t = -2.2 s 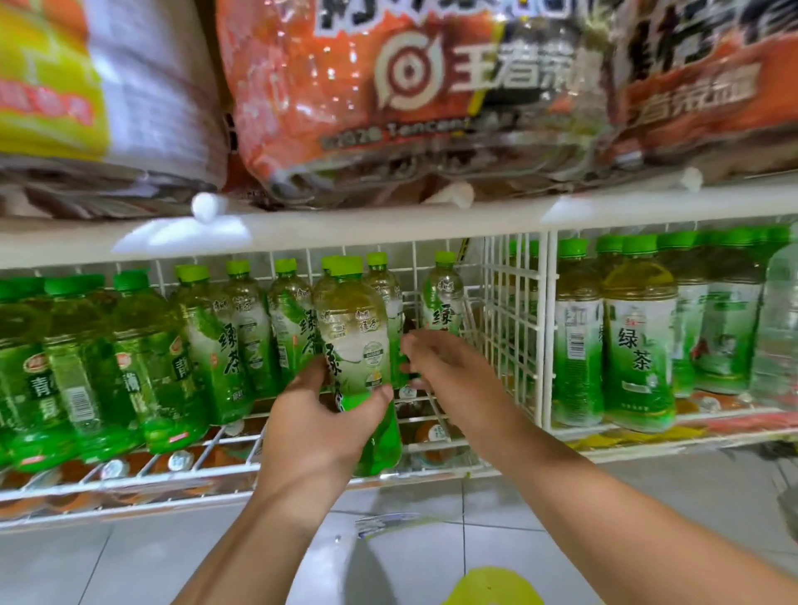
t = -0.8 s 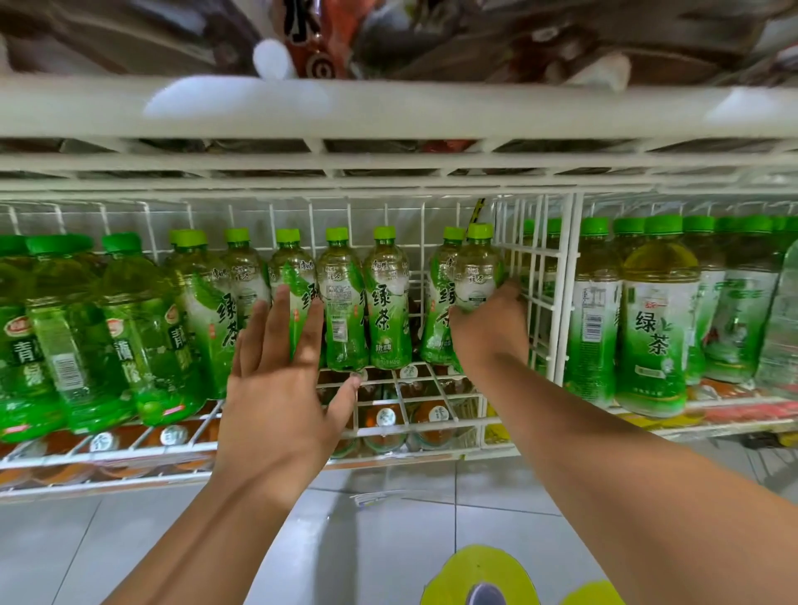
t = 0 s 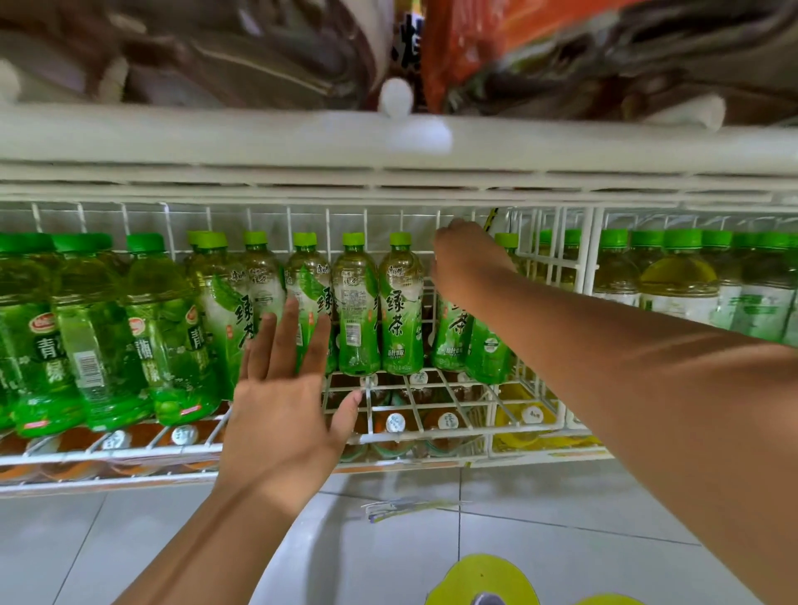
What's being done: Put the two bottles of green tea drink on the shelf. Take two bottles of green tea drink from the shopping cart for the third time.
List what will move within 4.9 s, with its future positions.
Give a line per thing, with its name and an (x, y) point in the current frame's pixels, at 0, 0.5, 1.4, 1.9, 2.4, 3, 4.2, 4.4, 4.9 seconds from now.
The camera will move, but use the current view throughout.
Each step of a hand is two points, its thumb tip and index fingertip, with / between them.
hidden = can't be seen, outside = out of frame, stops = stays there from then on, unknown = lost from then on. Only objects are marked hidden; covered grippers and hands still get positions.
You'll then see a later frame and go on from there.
left hand: (353, 390)/(319, 317) (347, 384)/(306, 319) (348, 386)/(310, 317) (348, 408)/(312, 326) (339, 572)/(279, 407) unknown
right hand: (449, 266)/(448, 254) (438, 257)/(441, 228) (448, 287)/(474, 245) (453, 345)/(478, 299) (528, 498)/(548, 370) unknown

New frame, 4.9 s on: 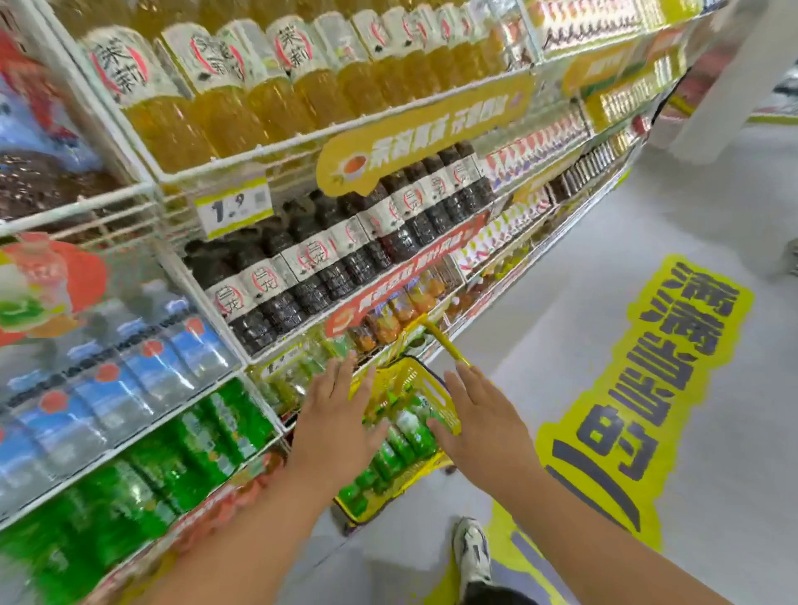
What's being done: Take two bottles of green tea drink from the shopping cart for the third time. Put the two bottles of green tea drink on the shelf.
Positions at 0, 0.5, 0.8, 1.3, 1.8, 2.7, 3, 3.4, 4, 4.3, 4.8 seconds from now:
green tea bottle with green cap: hidden hidden hidden (335, 444) (331, 459) (359, 427) (379, 388) (402, 320) (385, 322) (295, 420) hidden
green tea bottle with green cap: hidden (410, 424) (410, 424) (410, 424) (407, 423) (420, 395) (443, 362) (476, 291) (453, 264) (396, 327) outside
left hand: (386, 423)/(367, 371) (392, 401)/(360, 374) (376, 421)/(346, 396) (368, 452)/(336, 440) (347, 466)/(316, 459) (372, 423)/(333, 420) (397, 380)/(351, 377) (425, 309)/(360, 308) (421, 299)/(351, 313) (329, 404)/(234, 445) unknown
right hand: (431, 415)/(447, 371) (431, 365)/(425, 335) (411, 388)/(408, 360) (402, 423)/(402, 397) (404, 433)/(414, 402) (417, 408)/(421, 386) (436, 376)/(437, 351) (468, 302)/(458, 293) (447, 284)/(439, 264) (387, 364)/(357, 317) outside

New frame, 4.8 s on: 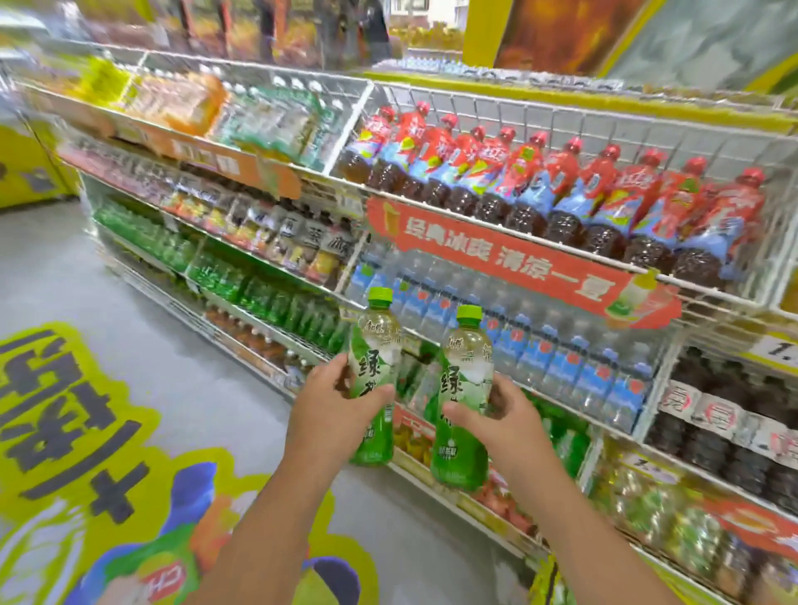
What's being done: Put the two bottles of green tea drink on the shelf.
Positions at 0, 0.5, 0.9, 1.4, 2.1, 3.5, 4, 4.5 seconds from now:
green tea bottle with green cap: (373, 375) (232, 312) (184, 254) (126, 192) (170, 189) (264, 312) (300, 307) (309, 314)
green tea bottle with green cap: (464, 397) (302, 310) (243, 249) (174, 200) (188, 187) (275, 318) (309, 312) (320, 320)
left hand: (396, 386)/(359, 355) (240, 311)/(223, 308) (190, 245)/(176, 242) (127, 189)/(121, 191) (167, 186)/(171, 185) (268, 315)/(266, 308) (302, 311)/(295, 307) (310, 318)/(303, 309)
right hand: (442, 411)/(463, 376) (280, 319)/(299, 295) (226, 253)/(240, 236) (164, 200)/(191, 191) (176, 188)/(203, 181) (267, 321)/(278, 315) (304, 313)/(312, 310) (310, 321)/(327, 320)

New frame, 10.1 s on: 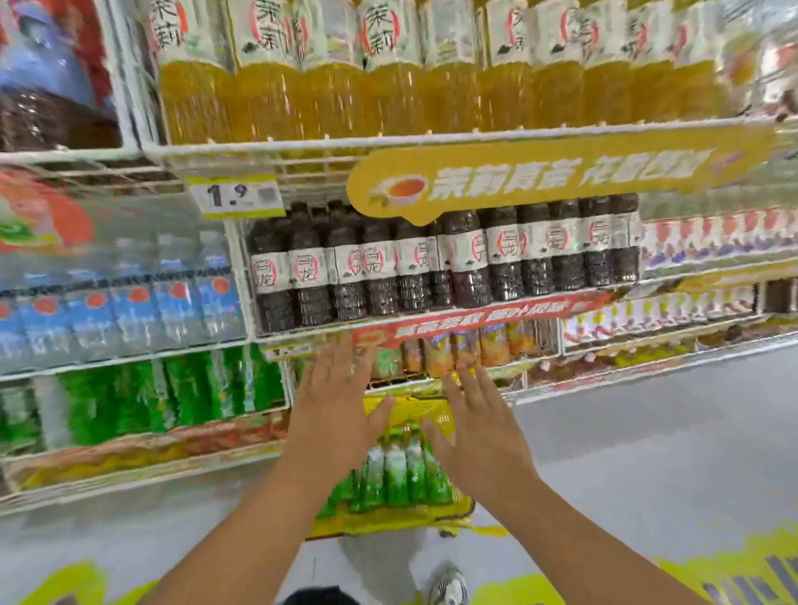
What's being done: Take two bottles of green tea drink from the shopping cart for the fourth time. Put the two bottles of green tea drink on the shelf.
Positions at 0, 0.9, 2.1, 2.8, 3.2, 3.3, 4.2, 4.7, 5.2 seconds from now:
green tea bottle with green cap: hidden (350, 451) (345, 463) (364, 445) (398, 423) (406, 416) outside hidden hidden
green tea bottle with green cap: hidden (431, 456) (430, 457) (440, 439) (495, 417) (515, 408) outside hidden hidden
left hand: (390, 394)/(366, 347) (361, 464)/(337, 442) (359, 473)/(339, 479) (381, 449)/(342, 429) (440, 434)/(366, 395) (447, 428)/(379, 390) outside unknown
right hand: (423, 418)/(445, 375) (419, 450)/(439, 432) (423, 457)/(437, 443) (435, 435)/(437, 424) (486, 410)/(483, 398) (504, 406)/(496, 390) outside/(243, 571) unknown

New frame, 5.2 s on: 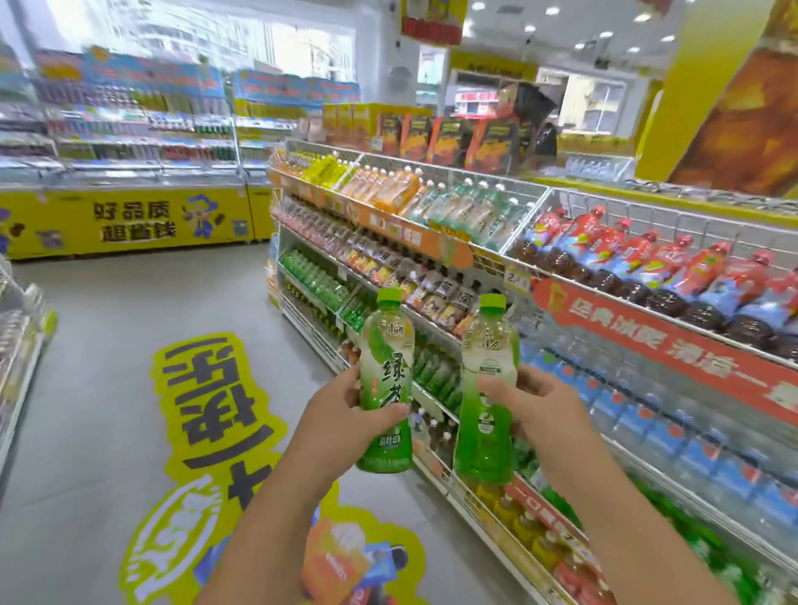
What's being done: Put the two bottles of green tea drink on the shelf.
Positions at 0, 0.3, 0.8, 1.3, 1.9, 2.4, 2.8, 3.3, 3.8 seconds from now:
green tea bottle with green cap: (387, 380) (345, 322) (294, 261) (318, 248) (367, 290) (391, 334) (414, 367) (441, 373) (449, 379)
green tea bottle with green cap: (487, 389) (404, 317) (339, 267) (343, 253) (384, 289) (403, 344) (429, 379) (451, 379) (460, 387)
left hand: (401, 406)/(392, 371) (357, 343)/(351, 315) (302, 273)/(297, 256) (320, 255)/(325, 246) (367, 297)/(370, 291) (391, 339)/(395, 334) (415, 375)/(417, 366) (442, 378)/(437, 371) (449, 388)/(444, 380)
right hand: (475, 375)/(479, 363) (398, 307)/(403, 303) (333, 259)/(339, 256) (343, 247)/(353, 244) (381, 282)/(391, 286) (403, 342)/(409, 342) (427, 374)/(433, 378) (453, 372)/(457, 375) (457, 382)/(464, 387)

